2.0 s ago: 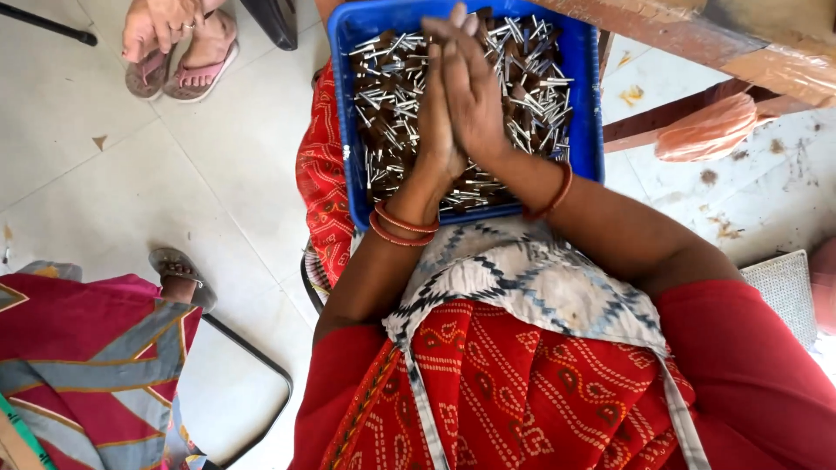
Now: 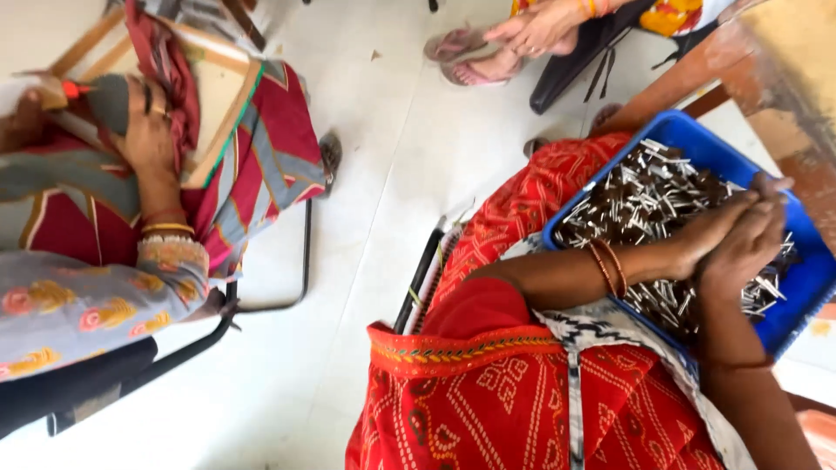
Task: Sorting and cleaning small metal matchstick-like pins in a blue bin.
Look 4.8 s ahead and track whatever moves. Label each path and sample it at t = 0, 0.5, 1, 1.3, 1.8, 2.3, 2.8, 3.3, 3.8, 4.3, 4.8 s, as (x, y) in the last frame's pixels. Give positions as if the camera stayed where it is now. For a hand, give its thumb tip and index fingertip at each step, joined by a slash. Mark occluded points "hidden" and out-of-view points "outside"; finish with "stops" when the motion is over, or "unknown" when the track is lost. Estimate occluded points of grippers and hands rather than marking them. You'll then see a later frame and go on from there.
left hand: (750, 197)/(780, 193) (765, 200)/(794, 193) (759, 206)/(785, 200) (760, 204)/(783, 205) (714, 195)/(741, 187) (711, 202)/(734, 190) (707, 191)/(730, 181) (713, 200)/(739, 201) (707, 195)/(730, 184) (716, 208)/(741, 212) (719, 208)/(734, 194)
right hand: (767, 217)/(772, 189) (770, 208)/(767, 179) (773, 201)/(780, 174) (765, 204)/(768, 177) (725, 212)/(735, 190) (737, 203)/(744, 177) (716, 211)/(728, 184) (738, 202)/(745, 175) (727, 215)/(735, 189) (741, 210)/(757, 182) (717, 222)/(743, 196)

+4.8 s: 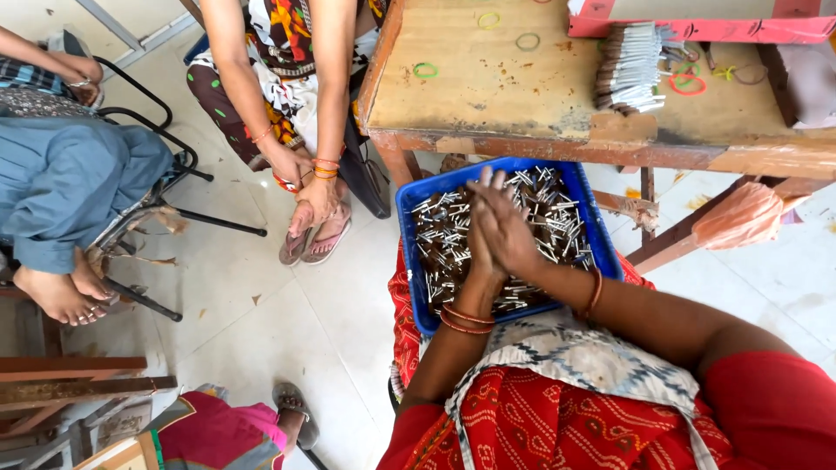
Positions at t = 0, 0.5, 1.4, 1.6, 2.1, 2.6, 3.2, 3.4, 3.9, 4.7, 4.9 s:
left hand: (477, 197)/(482, 174) (476, 197)/(492, 175) (466, 199)/(480, 174) (462, 198)/(470, 172) (461, 199)/(481, 177) (458, 197)/(470, 170) (455, 191)/(472, 165) (463, 193)/(481, 171) (453, 193)/(464, 166) (462, 198)/(483, 177) (463, 191)/(480, 170)
right hand: (481, 211)/(477, 182) (484, 200)/(478, 172) (483, 178)/(470, 155) (475, 208)/(468, 178) (474, 190)/(462, 168) (472, 198)/(465, 174) (467, 207)/(458, 180) (474, 175)/(459, 156) (466, 199)/(459, 174) (469, 178)/(453, 165) (475, 211)/(460, 187)

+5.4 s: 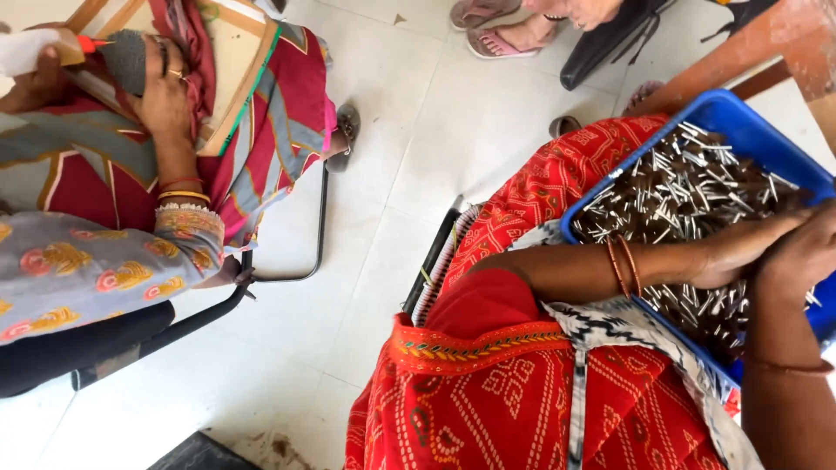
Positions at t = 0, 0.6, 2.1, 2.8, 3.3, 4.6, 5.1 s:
left hand: (794, 210)/(814, 218) (798, 202)/(824, 201) (805, 202)/(830, 203) (810, 192)/(832, 203) (763, 184)/(791, 173) (753, 179)/(788, 185) (757, 165)/(757, 199)
right hand: (805, 200)/(813, 169) (826, 199)/(833, 170) (835, 202)/outside outside (768, 201)/(780, 173) (769, 198)/(789, 175) outside/(805, 181)

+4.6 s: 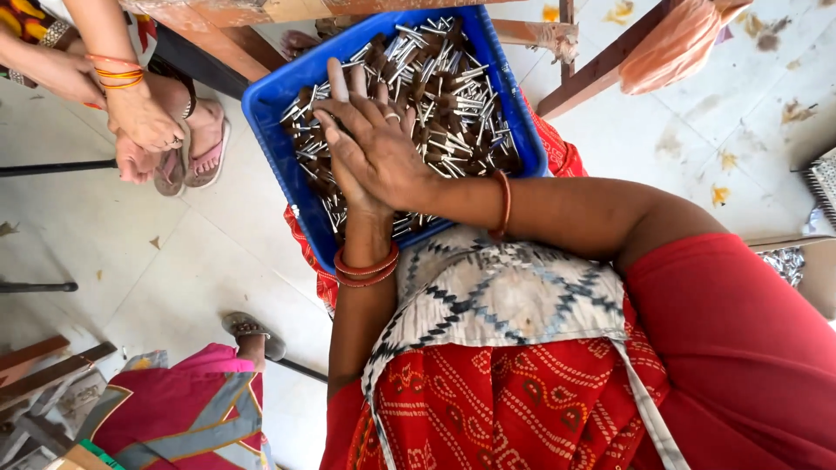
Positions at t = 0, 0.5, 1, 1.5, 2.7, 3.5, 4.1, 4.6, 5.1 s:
bunch of metal pins with brown bristles: hidden (371, 122) (339, 139) (330, 152) (333, 162) (334, 167) (321, 147) (326, 153) (342, 151)
left hand: (321, 118)/(345, 72) (302, 120)/(356, 98) (363, 131)/(354, 116) (352, 139)/(346, 123) (352, 142)/(333, 118) (352, 144)/(343, 115) (347, 134)/(335, 121) (348, 136)/(340, 125) (351, 138)/(342, 121)
right hand: (334, 130)/(322, 91) (397, 20)/(336, 72) (397, 47)/(321, 63) (374, 106)/(342, 97) (351, 162)/(316, 138) (348, 166)/(331, 152) (346, 119)/(347, 109) (356, 134)/(346, 121) (362, 135)/(361, 121)

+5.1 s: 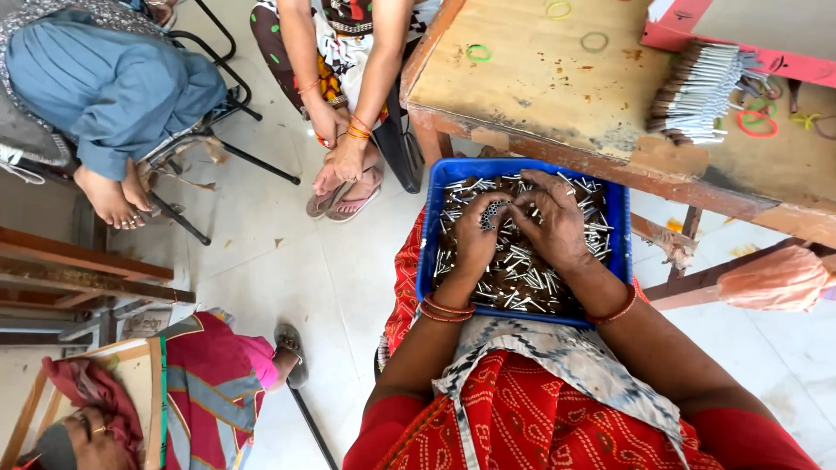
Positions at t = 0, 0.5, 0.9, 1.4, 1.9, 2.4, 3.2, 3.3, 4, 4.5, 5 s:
bunch of metal pins with brown bristles: (494, 214) (477, 217) (481, 209) (497, 219) (508, 222) (499, 217) (486, 208) (485, 206) (512, 238) hidden hidden
left hand: (502, 210)/(504, 196) (494, 206)/(498, 202) (499, 198)/(503, 196) (512, 215)/(508, 201) (516, 220)/(517, 206) (521, 216)/(525, 204) (507, 203)/(512, 195) (509, 204)/(512, 195) (537, 241)/(518, 231) (615, 151)/(610, 116) (658, 157)/(643, 81)
right hand: (515, 209)/(521, 199) (536, 191)/(543, 193) (525, 198)/(525, 195) (519, 212)/(515, 196) (532, 216)/(534, 204) (534, 210)/(540, 201) (544, 191)/(535, 173) (539, 192)/(531, 173) (612, 176)/(621, 137) (735, 125)/(739, 99) (715, 126)/(725, 102)

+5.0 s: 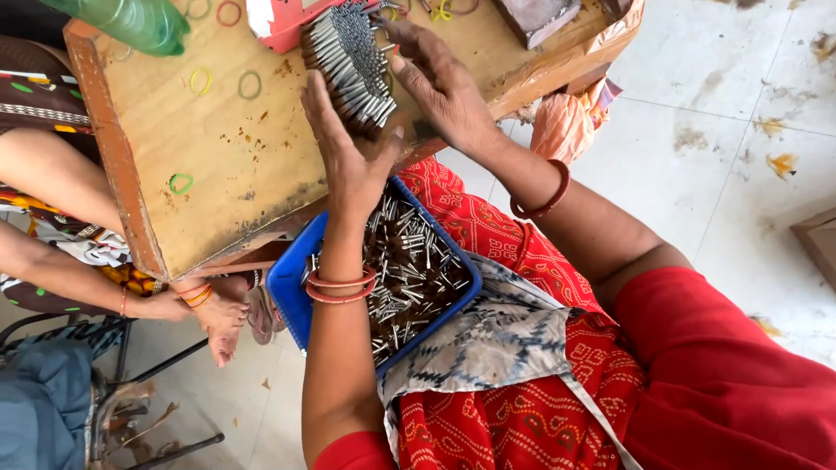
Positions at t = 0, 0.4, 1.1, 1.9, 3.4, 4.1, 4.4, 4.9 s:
bunch of metal pins with brown bristles: (370, 110) (370, 101) (382, 113) (382, 125) (380, 159) (295, 177) (347, 240) (331, 272)
left hand: (393, 123)/(312, 76) (403, 112)/(344, 68) (435, 145)/(367, 80) (422, 146)/(369, 87) (402, 147)/(387, 131) (311, 151)/(319, 146) (370, 218)/(377, 203) (376, 215)/(373, 192)
right hand: (400, 64)/(392, 26) (402, 67)/(396, 24) (406, 75)/(390, 33) (389, 76)/(382, 36) (425, 38)/(438, 26) (440, 25)/(457, 21) (442, 2)/outside (370, 286)/(296, 267)

